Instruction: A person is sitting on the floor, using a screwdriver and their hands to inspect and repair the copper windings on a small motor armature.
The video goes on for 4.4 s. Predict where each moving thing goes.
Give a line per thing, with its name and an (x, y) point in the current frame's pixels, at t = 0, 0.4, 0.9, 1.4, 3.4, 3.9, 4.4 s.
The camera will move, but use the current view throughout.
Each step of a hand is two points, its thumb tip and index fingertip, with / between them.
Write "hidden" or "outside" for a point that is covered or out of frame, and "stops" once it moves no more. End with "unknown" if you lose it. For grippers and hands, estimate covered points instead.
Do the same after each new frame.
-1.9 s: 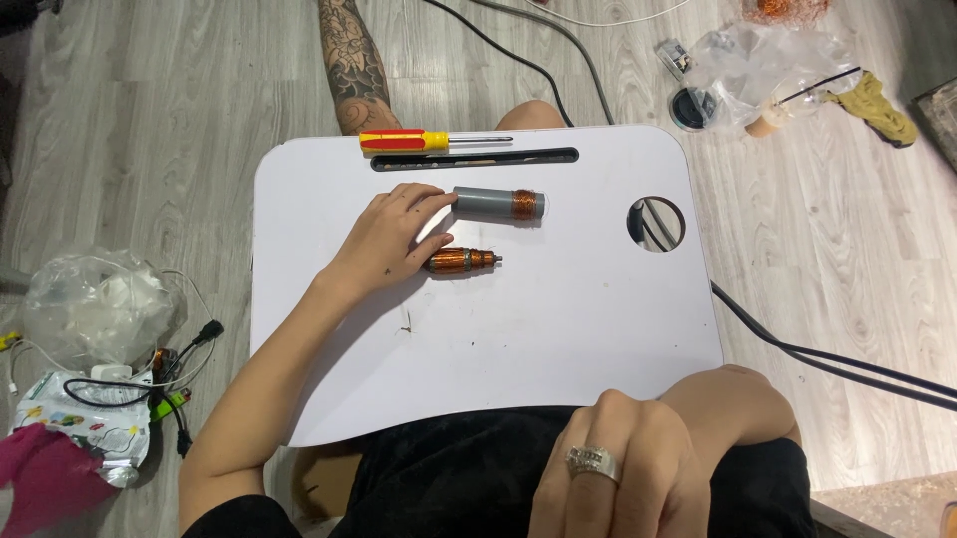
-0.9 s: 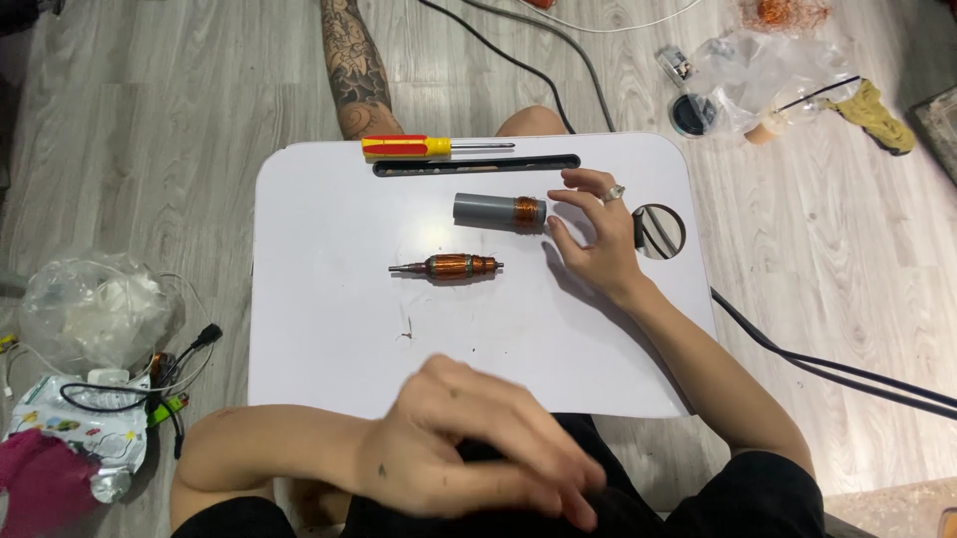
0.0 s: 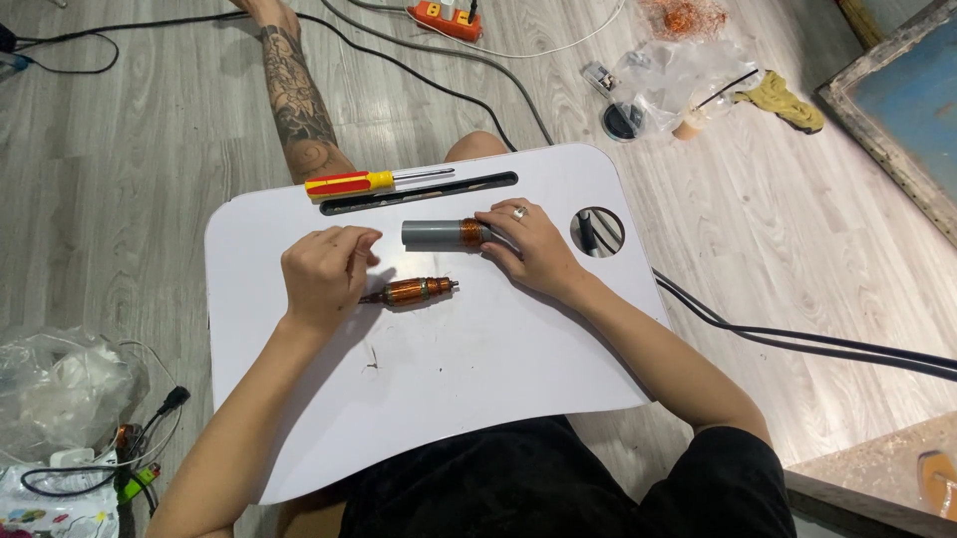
gray tube wound with copper wire: (447, 235) (470, 222) (505, 190) (511, 184) (502, 188) stops
left hand: (377, 230)/(376, 246) (368, 227)/(368, 238) (368, 238)/(384, 238) (420, 299)/(412, 274) (248, 335)/(229, 339) (211, 491)/(185, 524) outside
right hand: (482, 244)/(475, 214) (507, 224)/(493, 197) (544, 199)/(533, 169) (553, 189)/(545, 161) unknown

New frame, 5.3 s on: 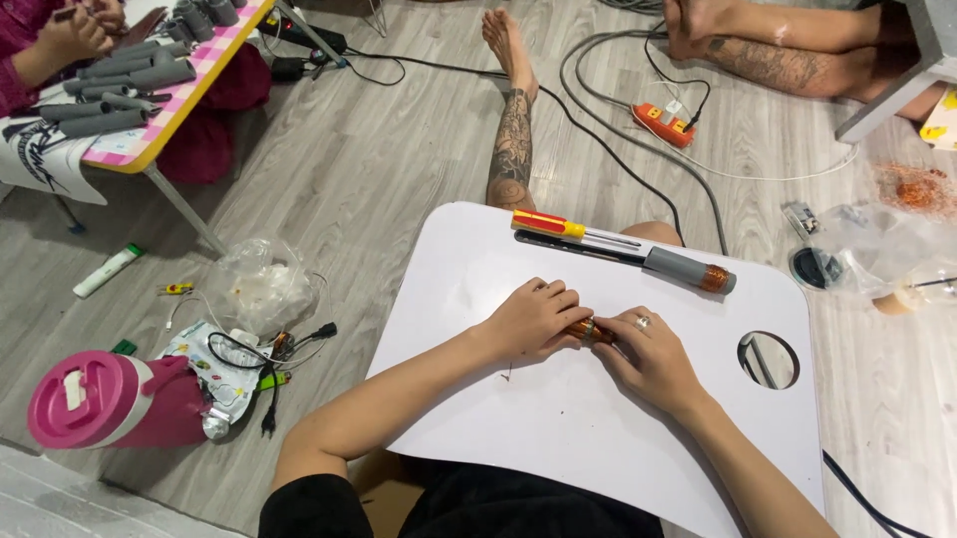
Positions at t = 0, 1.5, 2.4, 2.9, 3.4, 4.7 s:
copper-wound motor armature: (577, 327) (583, 313) (587, 313) (599, 303) (614, 306) (614, 306)
left hand: (584, 343)/(586, 312) (583, 329)/(586, 297) (585, 332)/(584, 307) (615, 360)/(625, 334) (619, 361)/(622, 354) (574, 291)/(575, 294)
right hand: (598, 342)/(595, 318) (601, 336)/(608, 309) (627, 352)/(625, 311) (618, 351)/(623, 320) (603, 359)/(609, 312) (623, 339)/(619, 336)

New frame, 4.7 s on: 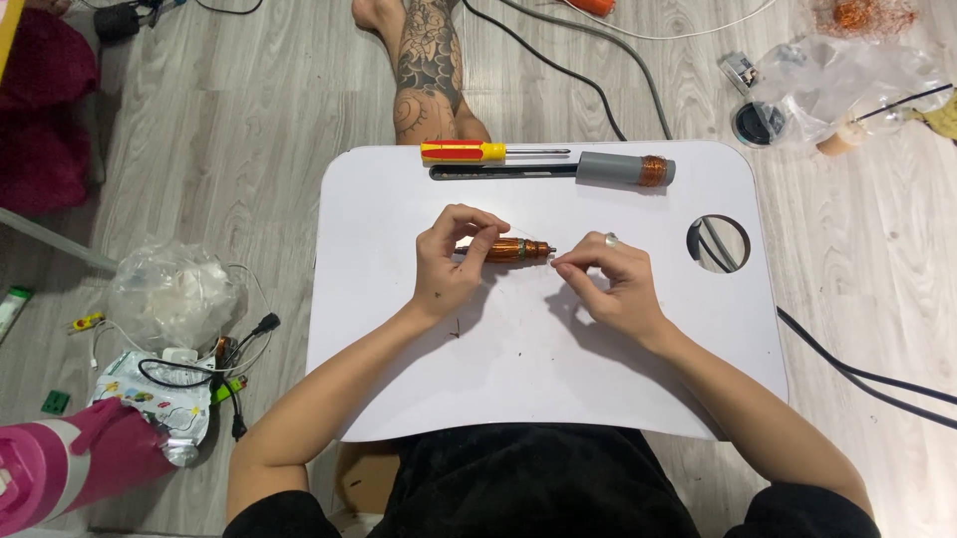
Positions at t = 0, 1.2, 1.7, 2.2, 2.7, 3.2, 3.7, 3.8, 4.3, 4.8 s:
red and yellow screwdriver: (490, 151) (488, 155) (513, 246) (530, 282) (518, 266) (483, 237) (503, 260) (507, 264) (508, 258) (501, 257)
left hand: (494, 225)/(496, 229) (483, 163)/(495, 136) (505, 250)/(527, 233) (536, 283)/(540, 255) (532, 275)/(529, 248) (499, 240)/(505, 233) (507, 261)/(513, 261) (515, 271)/(518, 271) (511, 261)/(520, 255) (509, 259)/(510, 250)
right hand: (558, 263)/(553, 262) (575, 249)/(564, 253) (584, 235)/(569, 240) (560, 253)/(547, 253) (552, 266)/(536, 263) (545, 283)/(535, 278) (558, 276)/(552, 276) (567, 272)/(559, 276) (568, 274)/(563, 275) (557, 282)/(557, 285)

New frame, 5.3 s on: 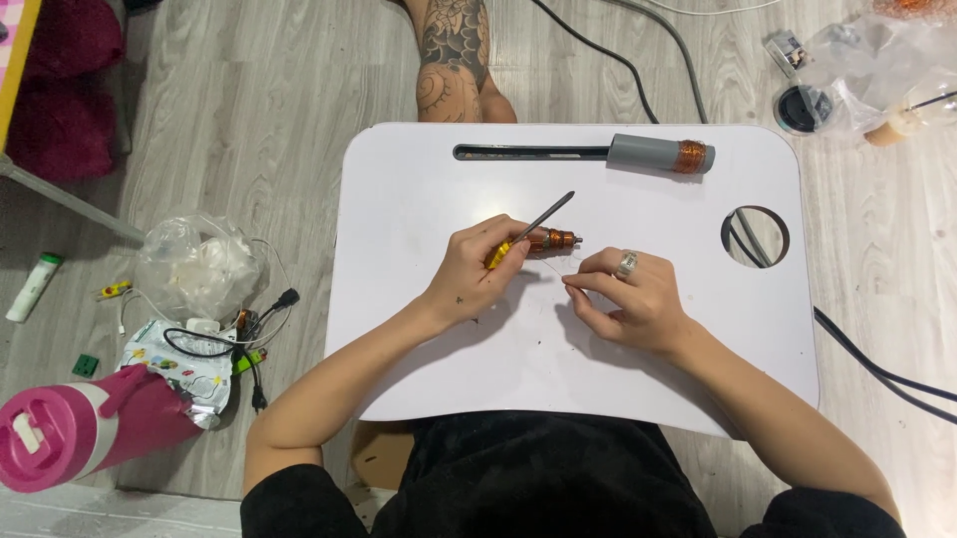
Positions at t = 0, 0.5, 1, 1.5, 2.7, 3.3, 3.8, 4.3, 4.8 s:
red and yellow screwdriver: (507, 247) (502, 241) (522, 268) (537, 301) (516, 263) (521, 258) (526, 287) (522, 272) (530, 267)
left hand: (529, 241)/(540, 237) (527, 240)/(527, 228) (544, 287)/(550, 213) (558, 313)/(559, 271) (541, 277)/(535, 269) (538, 267)/(543, 259) (545, 297)/(549, 260) (544, 280)/(547, 246) (547, 271)/(545, 258)
right hand: (572, 281)/(572, 284) (569, 285)/(571, 290) (583, 274)/(579, 278) (594, 247)/(592, 250) (564, 278)/(560, 283) (555, 298)/(560, 298) (558, 273)/(555, 271) (557, 270)/(551, 267) (562, 267)/(557, 254)

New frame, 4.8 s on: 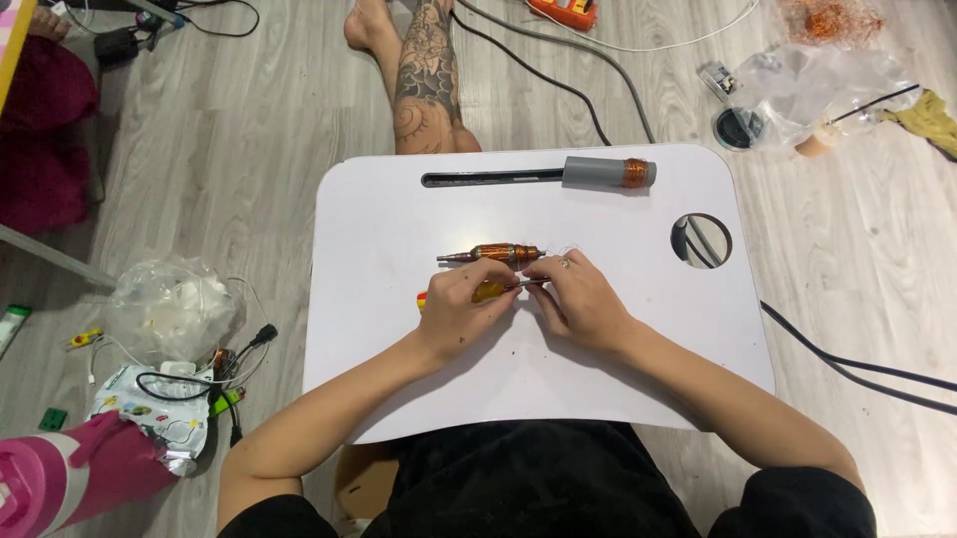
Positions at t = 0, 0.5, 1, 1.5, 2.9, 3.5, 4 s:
red and yellow screwdriver: (501, 287) (493, 289) (485, 298) (490, 295) (479, 290) (492, 316) (482, 295)
left hand: (517, 290)/(514, 277) (512, 289)/(516, 274) (509, 303)/(511, 271) (516, 298)/(511, 288) (505, 286)/(501, 287) (526, 321)/(516, 318) (508, 287)/(508, 288)
right hand: (531, 286)/(525, 273) (527, 287)/(514, 275) (521, 300)/(506, 288) (531, 292)/(517, 283) (528, 305)/(520, 302) (531, 300)/(535, 304) (523, 307)/(523, 305)

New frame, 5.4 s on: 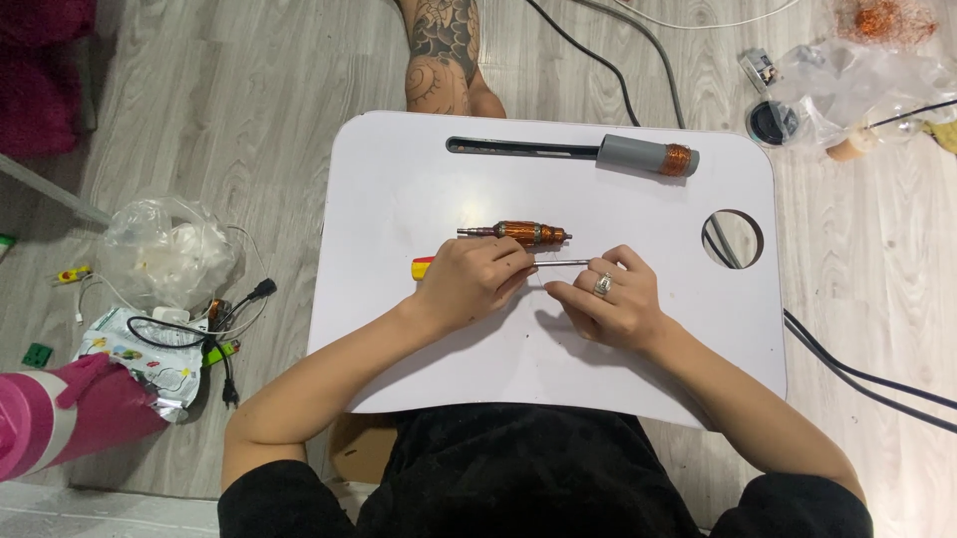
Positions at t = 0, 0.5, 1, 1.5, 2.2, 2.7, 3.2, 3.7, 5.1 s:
red and yellow screwdriver: (501, 266) (517, 297) (512, 279) (500, 273) (506, 253) (504, 268) (516, 297) (509, 264) (493, 264)
left hand: (527, 265)/(525, 266) (547, 305)/(541, 302) (543, 282)/(544, 278) (534, 273)/(536, 270) (535, 255)/(542, 249) (543, 278)/(543, 270) (554, 316)/(545, 303) (536, 264)/(541, 255) (515, 264)/(509, 275)
right hand: (557, 283)/(553, 291) (563, 265)/(562, 265) (560, 261)/(557, 257) (578, 241)/(571, 246) (543, 283)/(537, 283) (581, 272)/(568, 275) (563, 261)/(564, 266) (534, 295)/(535, 297) (600, 244)/(586, 253)

